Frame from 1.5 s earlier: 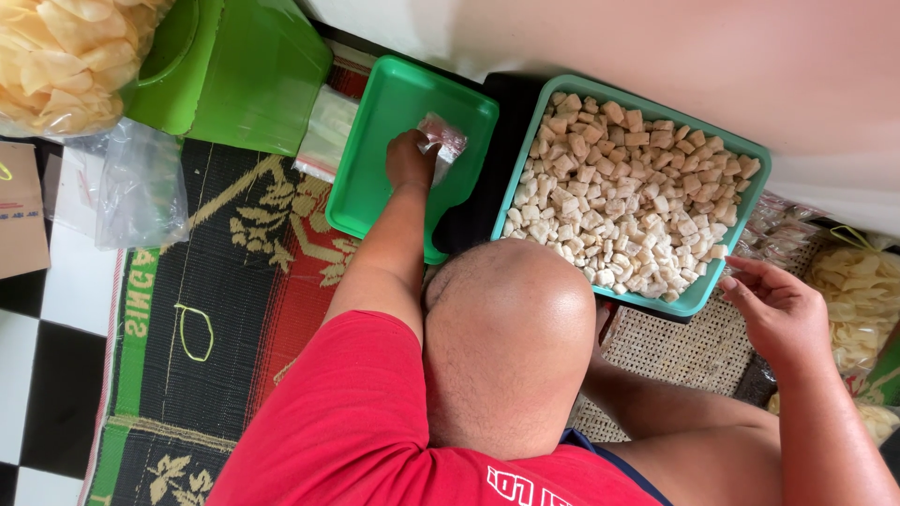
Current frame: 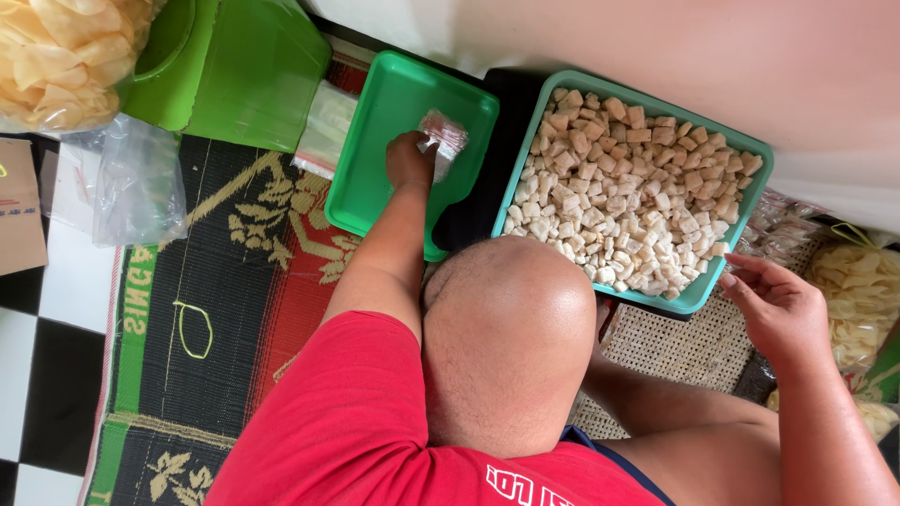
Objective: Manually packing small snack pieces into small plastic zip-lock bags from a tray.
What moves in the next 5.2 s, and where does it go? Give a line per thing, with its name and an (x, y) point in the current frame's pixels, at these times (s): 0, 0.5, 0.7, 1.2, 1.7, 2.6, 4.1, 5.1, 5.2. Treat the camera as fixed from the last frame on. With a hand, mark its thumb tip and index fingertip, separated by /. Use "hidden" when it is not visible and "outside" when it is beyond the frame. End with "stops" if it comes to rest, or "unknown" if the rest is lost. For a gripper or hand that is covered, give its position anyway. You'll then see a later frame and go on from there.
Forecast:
small clear zip-lock bag: hidden hidden hidden hidden hidden (443, 138) (899, 366) (752, 284) (757, 294)
left hand: (435, 144)/(427, 139) (431, 141)/(423, 141) (432, 140)/(425, 132) (432, 141)/(425, 133) (432, 144)/(426, 138) (439, 158)/(441, 156) (881, 421)/outside (805, 294)/(802, 289) (810, 301)/(807, 296)
right hand: (723, 277)/(726, 258) (723, 278)/(725, 258) (723, 278)/(725, 259) (724, 278)/(726, 259) (723, 278)/(725, 259) (726, 279)/(727, 259) (880, 351)/(880, 347) (802, 300)/(807, 304) (831, 304)/(840, 304)

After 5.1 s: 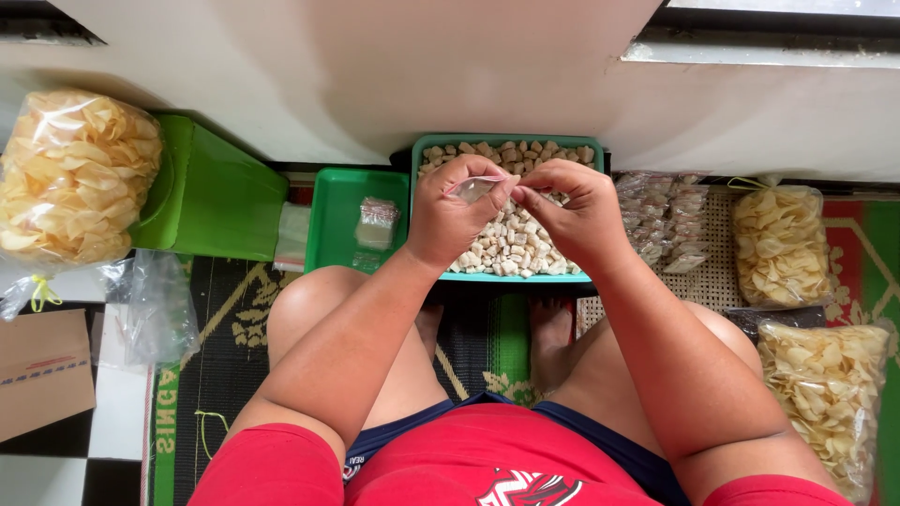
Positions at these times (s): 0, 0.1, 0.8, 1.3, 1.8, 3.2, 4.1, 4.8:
small clear zip-lock bag: (478, 188) (476, 191) (488, 207) (491, 208) (494, 211) (511, 217) (503, 265) (503, 264)
left hand: (511, 184)/(503, 180) (510, 185)/(502, 181) (519, 193)/(509, 197) (520, 195)/(512, 197) (518, 200)/(513, 202) (515, 221)/(517, 219) (507, 284)/(504, 259) (510, 268)/(505, 255)
right hand: (515, 189)/(517, 190) (521, 182)/(520, 179) (521, 205)/(515, 195) (523, 206)/(520, 200) (519, 207)/(517, 201) (524, 229)/(520, 221) (528, 285)/(496, 273) (523, 291)/(491, 267)

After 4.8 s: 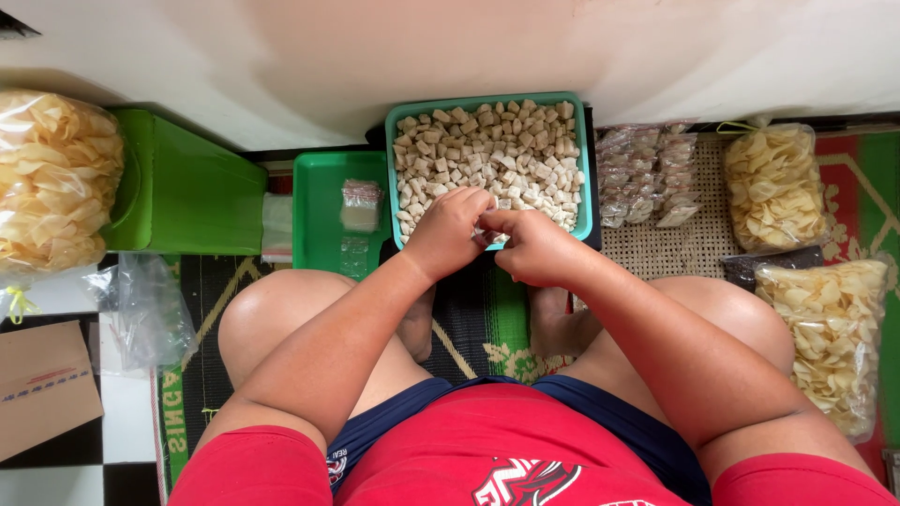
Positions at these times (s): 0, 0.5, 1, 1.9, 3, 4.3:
small clear zip-lock bag: (485, 229) (479, 229) (465, 196) (415, 134) (420, 167) (533, 164)
small beige snack piece: hidden hidden hidden (508, 156) (474, 123) (539, 172)
left hand: (493, 233)/(486, 220) (487, 225)/(482, 224) (485, 203)/(470, 191) (443, 139)/(428, 127) (446, 159)/(446, 148) (514, 179)/(512, 172)
right hand: (507, 254)/(473, 234) (510, 256)/(470, 243) (539, 199)/(503, 173) (501, 166)/(499, 154) (475, 123)/(478, 114) (553, 171)/(552, 162)

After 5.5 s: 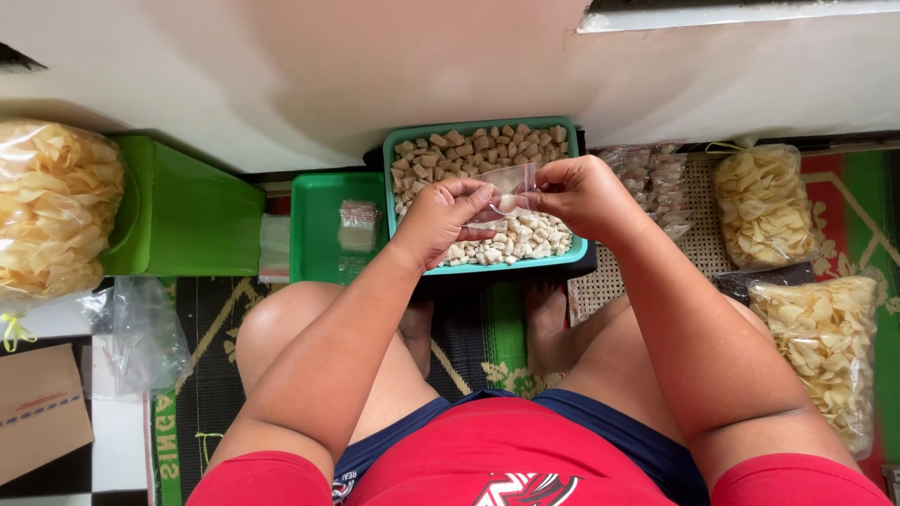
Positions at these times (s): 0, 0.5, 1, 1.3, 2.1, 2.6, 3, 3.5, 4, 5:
small clear zip-lock bag: (506, 190) (490, 195) (492, 204) (493, 207) (494, 185) (490, 185) (494, 187) (495, 189) (498, 188) (492, 178)
small beige snack piece: (506, 202) (484, 212) (470, 221) (468, 226) (469, 199) (470, 181) (474, 176) (471, 177) (471, 175) (456, 165)
left hand: (491, 187)/(494, 191) (478, 184)/(481, 192) (482, 187)/(483, 194) (488, 192)/(489, 201) (474, 202)/(474, 191) (475, 193)/(468, 182) (474, 185)/(469, 178) (473, 182)/(473, 163) (472, 180)/(475, 167) (464, 165)/(462, 165)
right hand: (519, 203)/(525, 197) (498, 208)/(494, 205) (504, 217)/(491, 216) (505, 218)/(490, 222) (508, 209)/(486, 203) (509, 209)/(495, 214) (506, 208)/(491, 204) (506, 209)/(488, 204) (508, 210)/(494, 207) (505, 197)/(496, 169)

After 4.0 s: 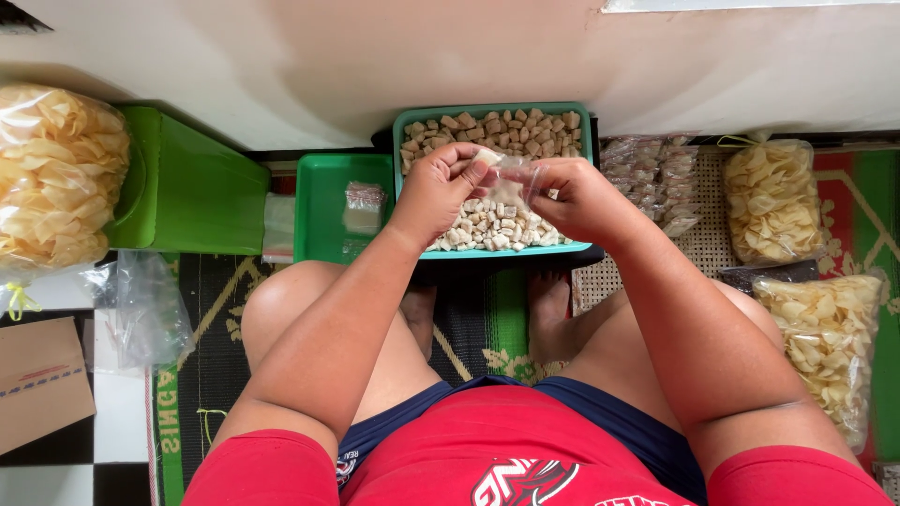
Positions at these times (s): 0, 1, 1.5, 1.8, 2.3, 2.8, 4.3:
small clear zip-lock bag: (512, 171) (507, 161) (447, 114) (432, 117) (421, 117) (427, 115) (536, 165)
small beige snack piece: (485, 157) (470, 146) (407, 113) (393, 115) (383, 117) (385, 117) (503, 145)
small beige snack piece: hidden hidden hidden hidden hidden (477, 159) (535, 175)
left hand: (486, 162)/(489, 150) (478, 147)/(476, 147) (420, 117)/(416, 114) (408, 114)/(406, 119) (394, 113)/(393, 119) (396, 115)/(393, 117) (514, 143)/(507, 147)
right hand: (522, 194)/(507, 190) (519, 180)/(511, 151) (510, 163)/(506, 162) (491, 170)/(482, 166) (478, 177)/(476, 177) (473, 165)/(475, 154) (555, 183)/(555, 166)

